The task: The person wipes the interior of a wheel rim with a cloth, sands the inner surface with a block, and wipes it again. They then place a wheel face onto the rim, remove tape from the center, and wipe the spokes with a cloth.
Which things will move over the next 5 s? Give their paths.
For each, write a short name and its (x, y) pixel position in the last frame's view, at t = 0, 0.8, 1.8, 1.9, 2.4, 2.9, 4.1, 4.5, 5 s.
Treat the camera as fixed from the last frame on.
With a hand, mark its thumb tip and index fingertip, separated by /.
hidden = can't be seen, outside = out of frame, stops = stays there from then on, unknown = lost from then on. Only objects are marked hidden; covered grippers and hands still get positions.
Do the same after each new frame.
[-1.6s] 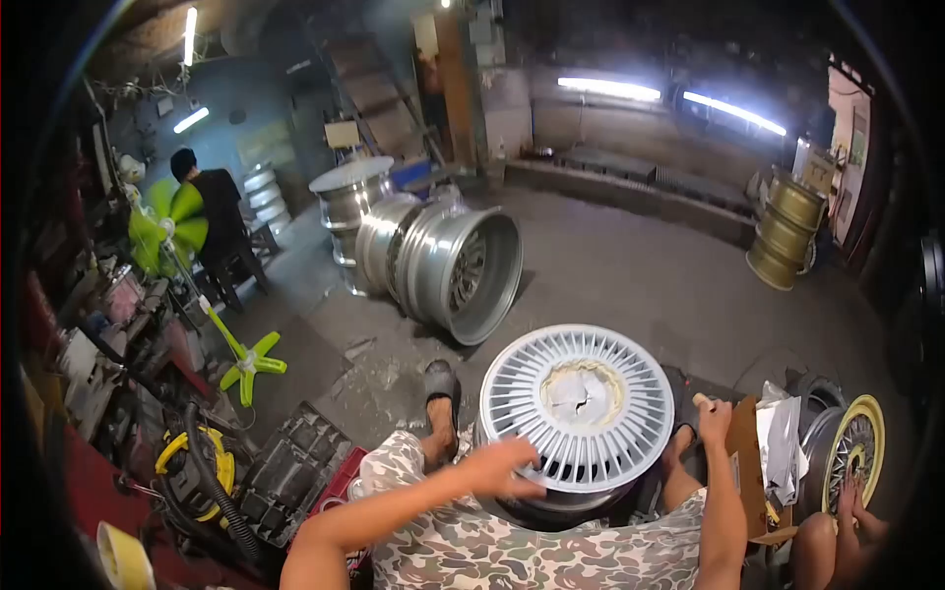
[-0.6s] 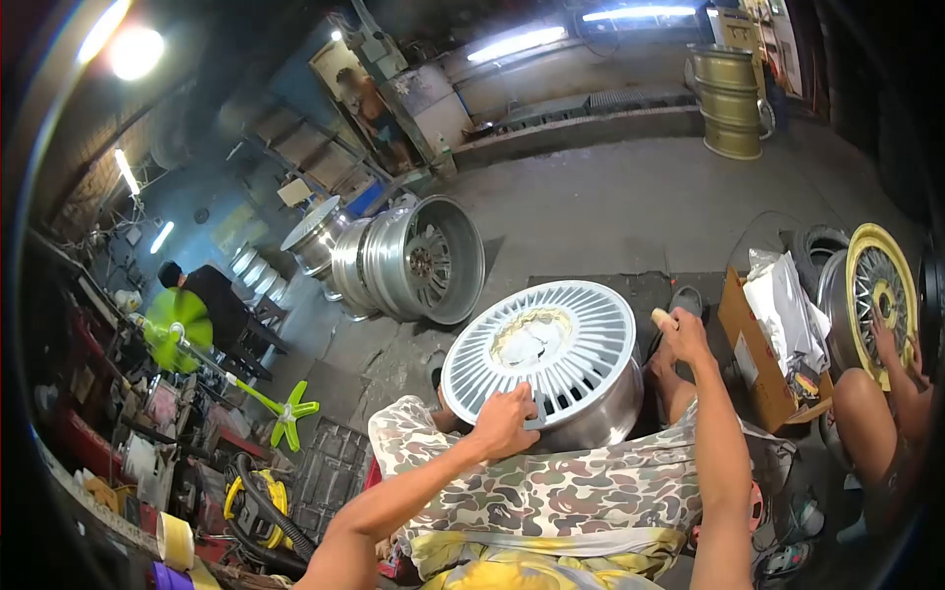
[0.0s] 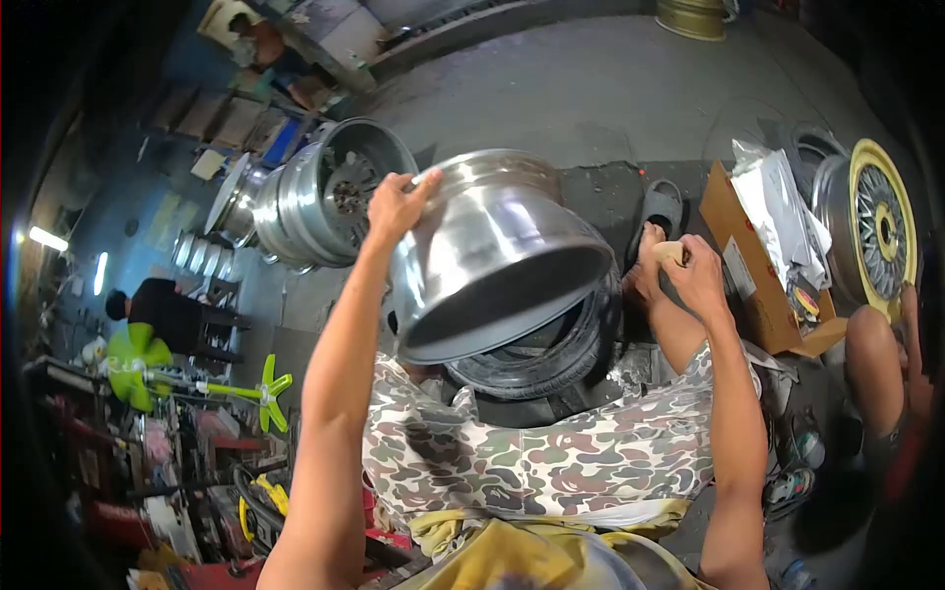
silver slotted wheel rim with grey interior: (499, 258) (464, 248) (432, 243) (436, 244) (416, 249) (423, 252) (430, 257) (438, 253) (447, 252)
tan sanding block: (669, 252) (575, 328) (520, 305) (454, 320) (484, 341) (413, 318) hidden hidden hidden
left hand: (441, 175)/(415, 186) (409, 158)/(405, 157) (392, 202)/(392, 191) (396, 205)/(397, 197) (395, 210)/(400, 199) (390, 212)/(396, 203) (372, 199)/(381, 197) stops
right hand: (671, 255)/(683, 253) (580, 325)/(578, 316) (531, 308)/(528, 300) (455, 321)/(451, 317) (491, 346)/(475, 342) (411, 319)/(405, 311) (579, 311)/(561, 290) (576, 287)/(554, 265) (574, 233)/(578, 217)

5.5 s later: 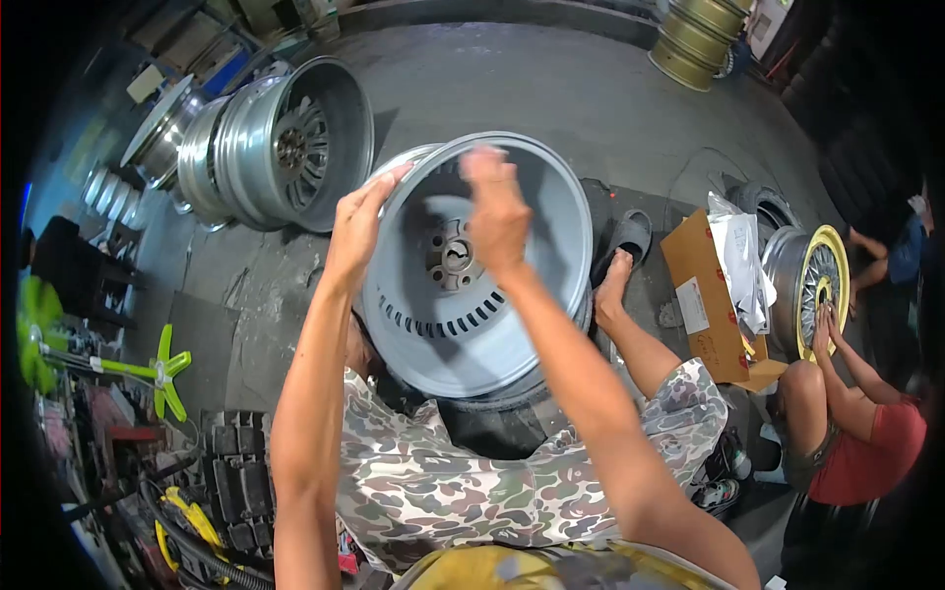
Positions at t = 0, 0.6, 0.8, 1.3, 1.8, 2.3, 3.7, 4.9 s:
silver slotted wheel rim with grey interior: (475, 263) (469, 265) (470, 264) (497, 268) (502, 278) (493, 271) (481, 270) (465, 257)
small purple cloth: hidden hidden hidden hidden hidden hidden (753, 336) (377, 326)
left hand: (388, 177)/(412, 173) (366, 162)/(427, 180) (358, 158)/(427, 179) (415, 191)/(413, 195) (410, 172)/(392, 195) (391, 166)/(370, 194) (383, 173)/(367, 199) (337, 144)/(418, 186)
right hand: (488, 188)/(472, 156) (508, 163)/(504, 135) (380, 303)/(354, 291) (521, 427)/(516, 428) (670, 376)/(663, 365) (760, 351)/(767, 346) (761, 334)/(754, 344) (402, 336)/(372, 324)

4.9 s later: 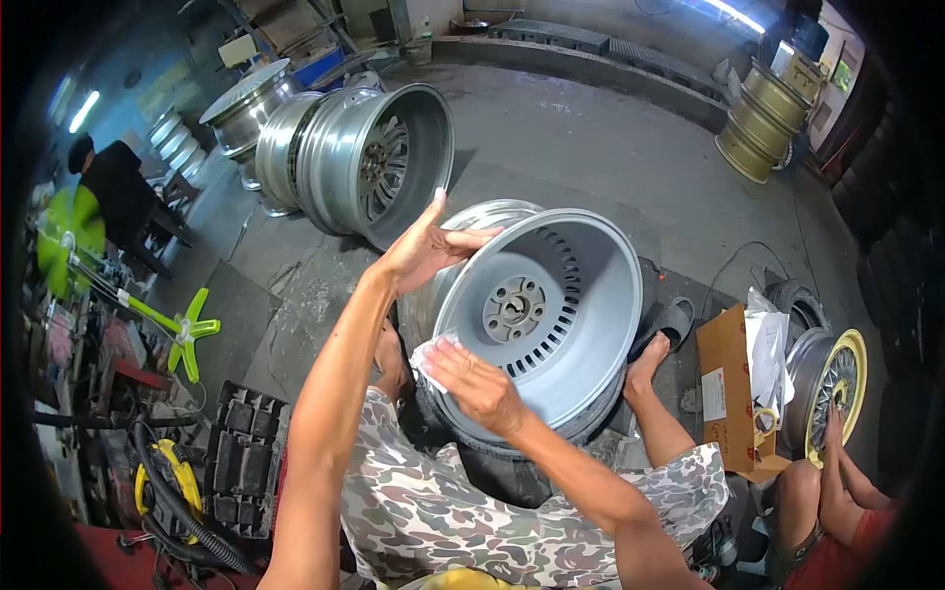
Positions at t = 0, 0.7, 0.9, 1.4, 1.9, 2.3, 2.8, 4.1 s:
small purple cloth: (434, 358) (566, 326) (532, 281) (537, 283) (526, 257) (578, 206) (558, 434) (767, 370)
left hand: (438, 185)/(499, 242) (497, 246)/(497, 246) (502, 251)/(499, 252) (496, 243)/(496, 244) (501, 248)/(501, 249) (447, 199)/(502, 243) (470, 224)/(485, 234) (477, 239)/(478, 242)
right hand: (454, 373)/(431, 356) (572, 335)/(566, 326) (531, 277)/(536, 271) (540, 279)/(540, 281) (537, 255)/(529, 251) (571, 231)/(572, 206) (634, 341)/(641, 328) (752, 370)/(755, 369)

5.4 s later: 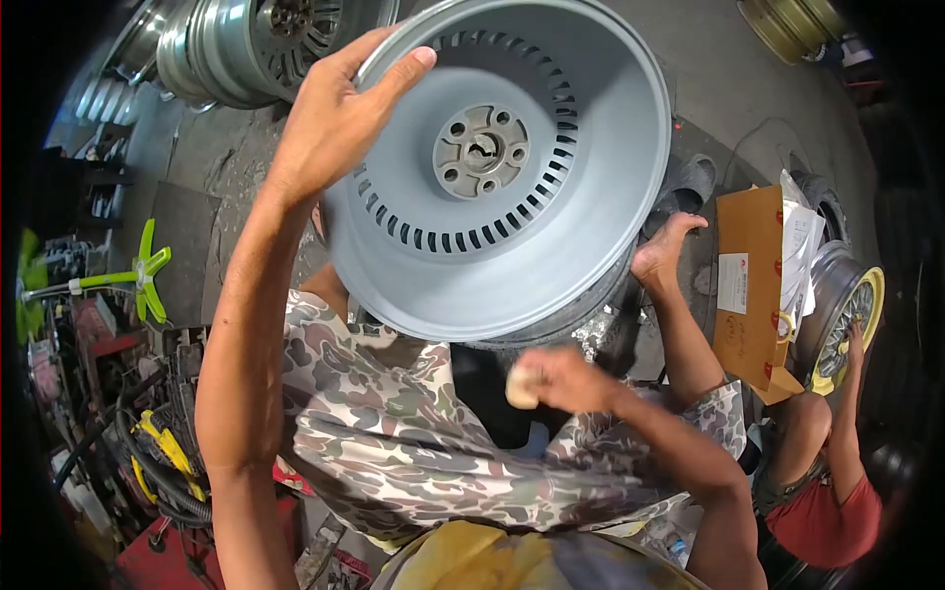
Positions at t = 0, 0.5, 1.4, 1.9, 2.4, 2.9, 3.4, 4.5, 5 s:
silver slotted wheel rim with grey interior: (495, 165) (500, 166) (500, 161) (498, 163) (507, 160) (511, 155) (513, 164) (506, 165) (495, 174)
tan sanding block: (523, 386) (450, 91) (462, 243) (408, 151) (431, 117) (549, 167) (587, 148) (521, 89) (523, 241)
left hand: (432, 62)/(425, 39) (442, 59)/(430, 37) (441, 46)/(435, 40) (439, 51)/(431, 34) (446, 56)/(433, 35) (464, 60)/(447, 27) (465, 67)/(449, 37) (452, 70)/(431, 37) (446, 58)/(430, 33)
right hand: (523, 390)/(518, 379) (438, 91)/(435, 81) (477, 252)/(472, 241) (429, 163)/(412, 154) (443, 149)/(424, 137) (550, 188)/(546, 160) (589, 159)/(583, 141) (520, 86)/(521, 86) (518, 255)/(511, 249)

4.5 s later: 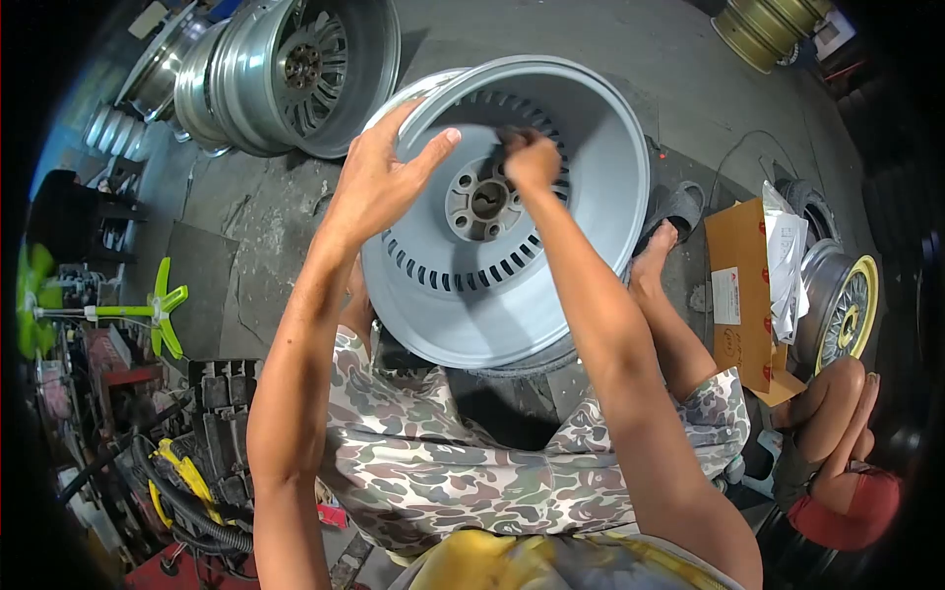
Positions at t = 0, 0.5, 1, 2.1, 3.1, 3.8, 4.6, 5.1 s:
silver slotted wheel rim with grey interior: (502, 211) (494, 219) (507, 234) (496, 239) (533, 232) (530, 208) (530, 226) (518, 199)
tan sanding block: (511, 143) (525, 271) (579, 237) (437, 309) (432, 266) (516, 250) (577, 240) (506, 135)
left hand: (455, 137)/(436, 106) (450, 128)/(435, 103) (458, 136)/(453, 110) (437, 122)/(441, 113) (342, 144)/(353, 148) (377, 141)/(366, 164) (556, 157)/(542, 107) (490, 102)/(481, 81)
right hand: (511, 137)/(513, 136) (519, 289)/(513, 284) (580, 254)/(571, 244) (451, 317)/(444, 314) (398, 276)/(438, 284) (424, 342)/(458, 341) (578, 239)/(576, 224) (512, 129)/(519, 133)

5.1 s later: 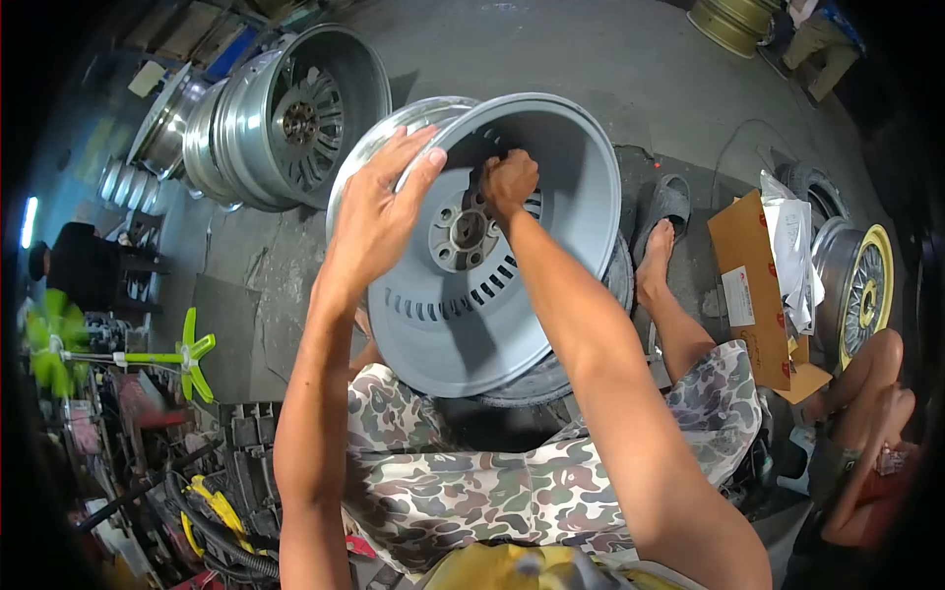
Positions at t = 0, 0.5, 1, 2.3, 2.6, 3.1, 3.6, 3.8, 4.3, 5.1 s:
silver slotted wheel rim with grey interior: (481, 243) (483, 242) (468, 247) (475, 248) (475, 247) (471, 244) (474, 240) (476, 242) (472, 244) (461, 250)
tan sanding block: (489, 173) (427, 306) (466, 179) (432, 232) (433, 178) (464, 242) (499, 264) (508, 234) (510, 243) (474, 296)
left hand: (438, 160)/(434, 137) (416, 147)/(413, 136) (422, 151)/(418, 135) (422, 155)/(416, 137) (428, 155)/(422, 135) (417, 148)/(423, 135) (421, 151)/(423, 135) (426, 156)/(423, 139) stops
right hand: (493, 166)/(501, 168) (435, 317)/(429, 311) (468, 174)/(470, 175) (457, 216)/(439, 231) (431, 172)/(436, 177) (469, 254)/(461, 244) (505, 243)/(498, 247) (506, 220)/(499, 223) (513, 221)/(504, 227) (484, 308)/(478, 302)

